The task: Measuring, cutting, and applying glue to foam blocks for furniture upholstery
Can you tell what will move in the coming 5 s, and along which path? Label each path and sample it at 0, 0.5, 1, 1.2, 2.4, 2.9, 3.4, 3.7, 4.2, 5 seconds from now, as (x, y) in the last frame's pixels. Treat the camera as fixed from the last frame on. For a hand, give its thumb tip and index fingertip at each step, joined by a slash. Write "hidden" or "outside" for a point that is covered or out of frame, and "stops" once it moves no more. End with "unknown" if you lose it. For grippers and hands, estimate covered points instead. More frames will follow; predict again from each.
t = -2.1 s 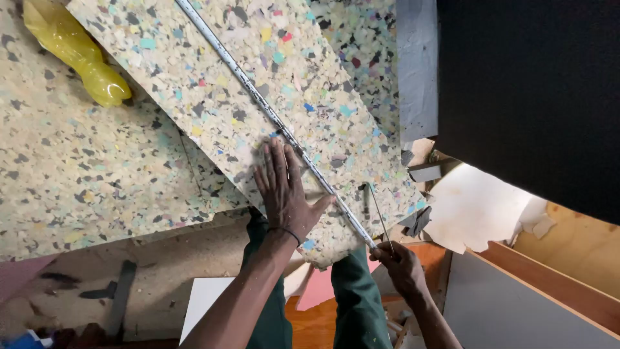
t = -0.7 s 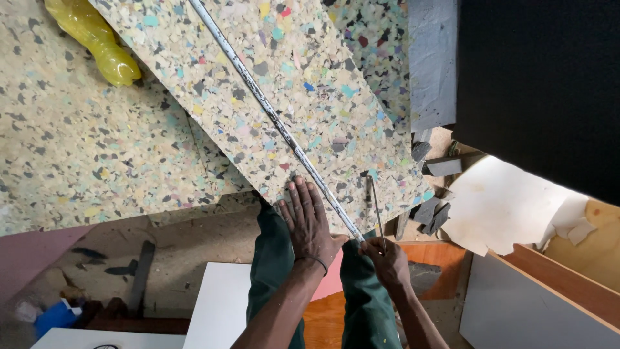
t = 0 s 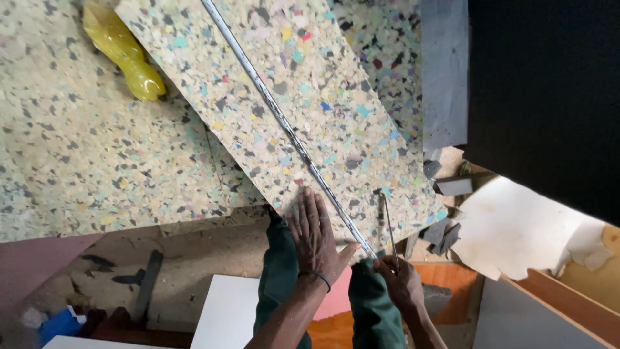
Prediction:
speckled foam block: (291, 107) (297, 105) (305, 107) (302, 102) (294, 107) (297, 107) (295, 110) (295, 104) (293, 100) (287, 103)
yellow tape measure: (279, 116) (277, 102) (278, 101) (273, 97) (281, 100) (284, 99) (284, 103) (283, 101) (281, 97) (274, 100)
hacksaw blade: (390, 230) (394, 227) (340, 144) (304, 90) (226, 23) (312, 127) outside outside (349, 190) (362, 243)
left hand: (363, 241)/(320, 199) (327, 172)/(279, 104) (327, 182)/(281, 105) (325, 181)/(280, 104) (328, 180)/(283, 104) (334, 177)/(275, 101) (328, 180)/(282, 103) (329, 179)/(281, 102) (333, 176)/(282, 103) (322, 182)/(275, 107)
right hand: (376, 261)/(375, 272) (380, 259)/(377, 267) (385, 217)/(382, 210) (324, 121)/(334, 118) (254, 76)/(250, 48) (338, 178)/(329, 137) (221, 14)/outside (225, 25)/outside (389, 249)/(364, 202) (376, 253)/(363, 219)

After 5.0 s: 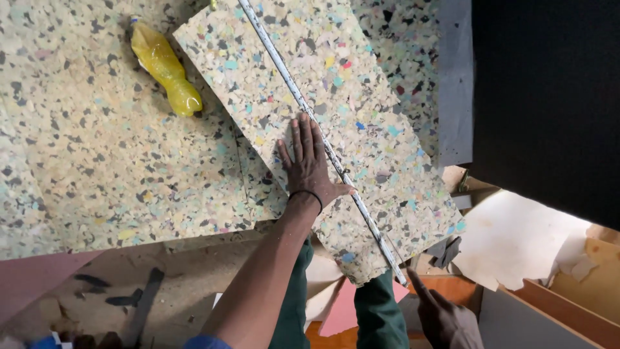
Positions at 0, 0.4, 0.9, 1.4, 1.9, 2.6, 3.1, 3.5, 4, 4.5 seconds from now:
speckled foam block: (325, 121) (326, 125) (328, 125) (334, 125) (345, 129) (332, 128) (323, 122) (331, 122) (335, 132) (347, 133)
yellow tape measure: (312, 118) (314, 123) (316, 126) (315, 127) (321, 135) (324, 130) (314, 109) (321, 128) (318, 137) (305, 138)
hacksaw blade: (395, 252) (367, 198) (381, 238) (390, 253) (351, 176) (266, 6) (292, 67) (363, 157) (430, 243) (409, 249)
left hand: (353, 195)/(314, 125) (376, 218)/(335, 161) (371, 217)/(338, 160) (371, 217)/(338, 161) (377, 219)/(340, 162) (379, 219)/(341, 159) (378, 219)/(342, 161) (375, 216)/(340, 158) (371, 215)/(335, 160) (357, 225)/(299, 197)
right hand: (408, 261)/(396, 229) (390, 247)/(380, 212) (406, 283)/(395, 250) (415, 298)/(406, 267) (396, 242)/(390, 210) (296, 51)/(284, 26) (319, 115)/(306, 83) unknown

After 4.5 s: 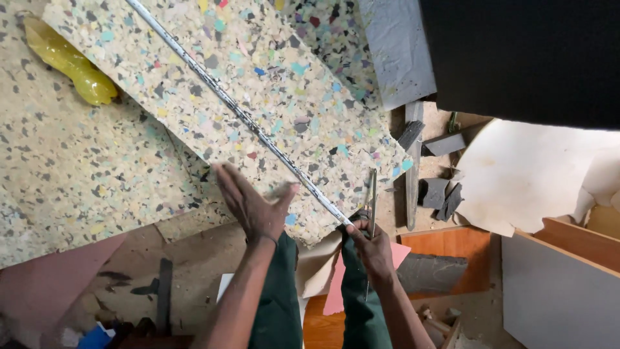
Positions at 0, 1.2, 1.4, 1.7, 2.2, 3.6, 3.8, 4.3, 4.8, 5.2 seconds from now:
speckled foam block: (237, 87) (237, 87) (237, 87) (237, 87) (237, 87) (243, 84) (238, 78) (239, 77) (235, 71) (231, 71)
yellow tape measure: (232, 105) (214, 99) (211, 98) (212, 75) outside (75, 121) stops
hacksaw blade: (373, 206) hidden hidden hidden (317, 174) outside outside outside (147, 2) (187, 36)
left hand: (297, 187)/(227, 167) (157, 95)/(180, 117) (173, 30)/(147, 48) outside outside (157, 12)/outside (155, 7)/outside (152, 11)/outside (147, 7)/outside (142, 9)/outside

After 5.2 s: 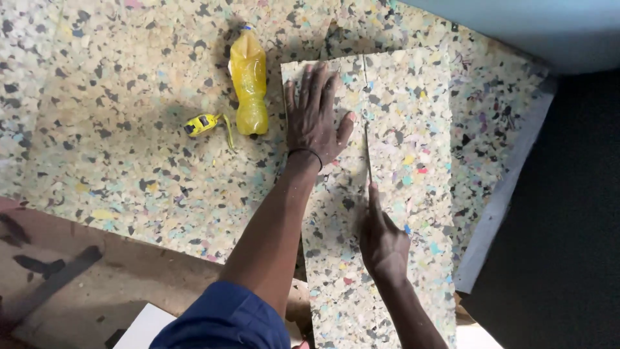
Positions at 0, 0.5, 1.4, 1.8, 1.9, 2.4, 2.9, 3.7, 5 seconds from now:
speckled foam block: (368, 194) (369, 195) (366, 201) (365, 202) (366, 200) (368, 200) (368, 196) (370, 214) (366, 211)
hacksaw blade: (368, 155) (372, 137) (366, 108) (366, 127) (366, 135) (364, 141) (366, 139) (373, 208) (365, 228)
left hand: (355, 115)/(340, 73) (357, 115)/(289, 90) (345, 115)/(288, 88) (345, 114)/(288, 88) (344, 113)/(290, 87) (345, 114)/(290, 89) (345, 114)/(289, 90) (366, 195)/(300, 165) (347, 187)/(302, 163)
right hand: (369, 212)/(376, 181) (376, 183)/(377, 152) (364, 153)/(368, 121) (369, 177)/(372, 144) (363, 181)/(369, 152) (364, 196)/(370, 166) (366, 196)/(372, 165) (382, 259)/(381, 229) (368, 270)/(370, 242)

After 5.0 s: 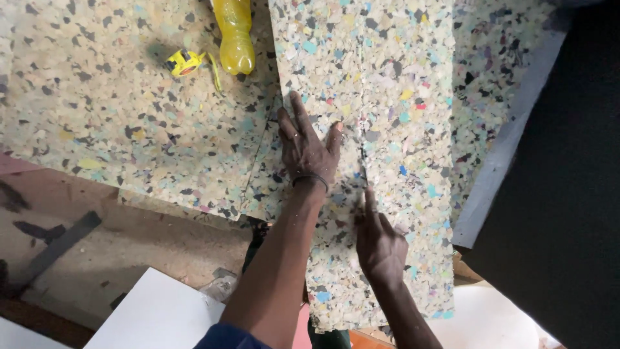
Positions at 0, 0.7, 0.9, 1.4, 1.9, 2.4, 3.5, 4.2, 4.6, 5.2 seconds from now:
speckled foam block: (366, 155) (371, 159) (371, 161) (370, 162) (367, 160) (369, 159) (372, 166) (365, 174) (370, 186) (377, 194)
hacksaw blade: (365, 170) (369, 134) (368, 187) (372, 196) (366, 170) (365, 177) (369, 221) (363, 218) (390, 257) (398, 236)
left hand: (346, 123)/(296, 95) (344, 123)/(297, 95) (343, 124)/(296, 96) (357, 175)/(284, 157) (354, 175)/(289, 157) (348, 172)/(290, 158) (348, 169)/(293, 155) (339, 168)/(289, 155) (348, 220)/(290, 198) (341, 262)/(309, 236)
right hand: (367, 213)/(370, 184) (363, 174)/(375, 146) (369, 227)/(375, 199) (379, 255)/(383, 223) (365, 220)/(371, 189) (364, 233)/(369, 193) (363, 272)/(368, 245) (357, 267)/(367, 241) (386, 308)/(406, 280) (387, 299)/(403, 277)

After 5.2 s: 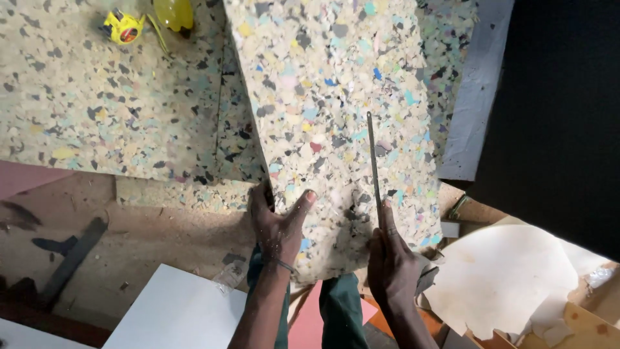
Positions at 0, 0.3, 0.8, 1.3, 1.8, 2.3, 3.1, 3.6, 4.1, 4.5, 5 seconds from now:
speckled foam block: (339, 121) (351, 96) (351, 96) (351, 96) (350, 78) (350, 79) (347, 79) (347, 83) (353, 95) (354, 88) (352, 87)
hacksaw blade: (374, 165) (366, 139) (365, 135) (365, 134) (342, 117) (344, 86) (332, 126) (334, 145) (342, 118) (347, 89) (331, 159)
left hand: (308, 194)/(276, 179) (302, 124)/(280, 109) (335, 112)/(333, 111) (330, 96)/(326, 98) (314, 92)/(305, 82) (325, 110)/(321, 74) (320, 114)/(317, 79) (319, 104)/(244, 72) (312, 94)/(274, 103) (310, 94)/(268, 100) (306, 96)/(275, 122)
right hand: (375, 234)/(386, 206) (356, 196)/(363, 173) (354, 192)/(362, 174) (354, 192)/(360, 172) (334, 184)/(341, 151) (333, 147)/(344, 114) (321, 175)/(332, 136) (321, 201)/(334, 168) (327, 168)/(338, 135) (334, 138)/(344, 107) (310, 229)/(328, 176)

